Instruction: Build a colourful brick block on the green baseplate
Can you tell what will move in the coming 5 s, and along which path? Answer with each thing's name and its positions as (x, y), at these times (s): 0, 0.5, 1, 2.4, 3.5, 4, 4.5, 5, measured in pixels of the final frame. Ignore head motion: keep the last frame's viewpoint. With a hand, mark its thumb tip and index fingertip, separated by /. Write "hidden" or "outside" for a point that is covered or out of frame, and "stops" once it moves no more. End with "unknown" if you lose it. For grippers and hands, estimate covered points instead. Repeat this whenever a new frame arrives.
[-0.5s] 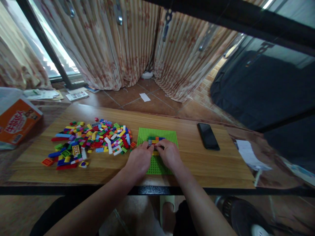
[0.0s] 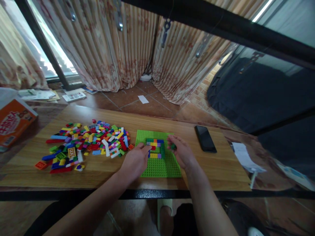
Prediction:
dark green brick: (173, 147) (163, 144) (159, 144) (162, 147) (158, 148) (159, 149) (159, 149) (155, 151)
right hand: (170, 137)/(167, 138) (164, 145)/(165, 140) (158, 147)/(159, 142) (161, 151)/(158, 141) (161, 151)/(155, 144) (160, 151)/(155, 148) (160, 150)/(158, 148) (155, 153)/(154, 151)

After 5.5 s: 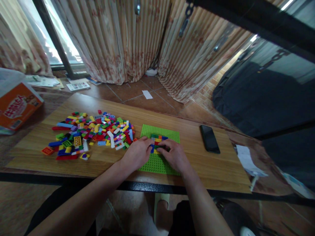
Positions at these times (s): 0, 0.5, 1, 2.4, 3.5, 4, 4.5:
left hand: (151, 146)/(155, 147) (152, 149)/(156, 146) (156, 158)/(157, 148) (155, 154)/(157, 149) (123, 125)/(127, 121) (114, 128)/(121, 125) (121, 140)/(132, 137)
right hand: (158, 149)/(156, 147) (163, 146)/(160, 143) (162, 147)/(159, 142) (162, 146)/(157, 137) (167, 140)/(166, 135) (163, 139)/(164, 134) (165, 138)/(166, 134)

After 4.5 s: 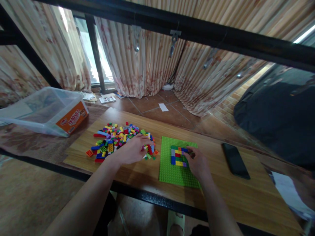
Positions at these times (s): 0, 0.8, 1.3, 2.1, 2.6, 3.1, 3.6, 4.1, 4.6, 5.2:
small lime green brick: hidden hidden hidden (160, 144) (176, 155) (188, 155) (187, 155) (184, 155) stops
left hand: (145, 150)/(155, 148) (150, 155)/(152, 158) (141, 132)/(144, 129) (167, 146)/(170, 142) (176, 158)/(178, 149) (175, 155)/(178, 155) stops
right hand: (184, 152)/(185, 148) (185, 152)/(185, 150) (185, 152)/(185, 150) (185, 151)/(182, 147) (177, 160)/(173, 154) (189, 160)/(187, 153) (188, 157)/(186, 154) (186, 156)/(182, 152) stops

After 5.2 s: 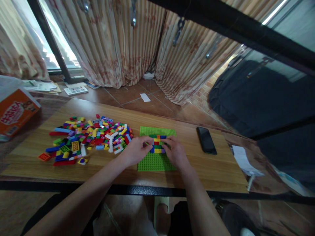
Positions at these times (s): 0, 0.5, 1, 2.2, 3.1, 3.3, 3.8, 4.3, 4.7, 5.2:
small orange brick: (135, 146) (135, 146) (135, 146) (135, 146) (135, 146) (135, 146) (135, 146) (135, 147) (135, 147) (158, 137)
left hand: (151, 146)/(155, 144) (151, 146)/(156, 144) (151, 146)/(155, 144) (160, 154)/(162, 145) (155, 144)/(157, 136) (137, 127)/(138, 122) (111, 118)/(114, 114) (113, 122)/(117, 119) (116, 123)/(120, 121) (121, 125)/(124, 123)
right hand: (163, 145)/(159, 142) (163, 145)/(160, 142) (166, 142)/(164, 140) (165, 143)/(164, 142) (168, 139)/(166, 139) (166, 137)/(164, 136) (128, 155)/(124, 148) (129, 149)/(126, 142) (135, 145)/(130, 144) (154, 138)/(154, 134)

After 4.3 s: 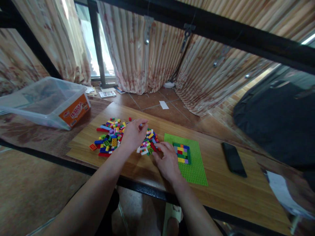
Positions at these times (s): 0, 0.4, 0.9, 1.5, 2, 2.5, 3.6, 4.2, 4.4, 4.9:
small orange brick: (160, 151) (160, 151) (183, 146) (189, 153) (186, 157) (187, 155) (186, 156) hidden hidden hidden
left hand: (147, 125)/(149, 123) (149, 127)/(151, 126) (153, 129)/(153, 128) (157, 130)/(158, 129) (157, 130)/(158, 129) (157, 131)/(158, 129) (161, 135)/(162, 134) (172, 152)/(175, 144) (173, 156)/(177, 144) (174, 163)/(179, 150)
right hand: (155, 152)/(153, 145) (160, 149)/(155, 147) (180, 146)/(179, 142) (189, 154)/(187, 153) (186, 158)/(184, 155) (187, 156)/(185, 152) (187, 156)/(186, 157) (194, 151)/(191, 145) (191, 151)/(186, 142) (189, 152)/(186, 148)

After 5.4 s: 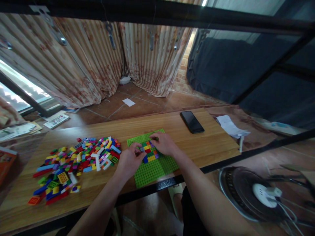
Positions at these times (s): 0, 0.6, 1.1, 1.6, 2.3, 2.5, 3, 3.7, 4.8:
left hand: (144, 153)/(143, 149) (145, 153)/(142, 148) (146, 153)/(143, 148) (147, 153)/(143, 147) (145, 153)/(143, 147) (141, 151)/(144, 148) (146, 156)/(143, 143) (160, 165)/(157, 147) (161, 161)/(157, 144)
right hand: (152, 141)/(149, 139) (151, 141)/(148, 140) (151, 141)/(148, 141) (151, 141)/(148, 141) (152, 140)/(148, 140) (154, 139)/(149, 140) (162, 131)/(156, 130) (185, 122)/(193, 116) (188, 135)/(203, 128)

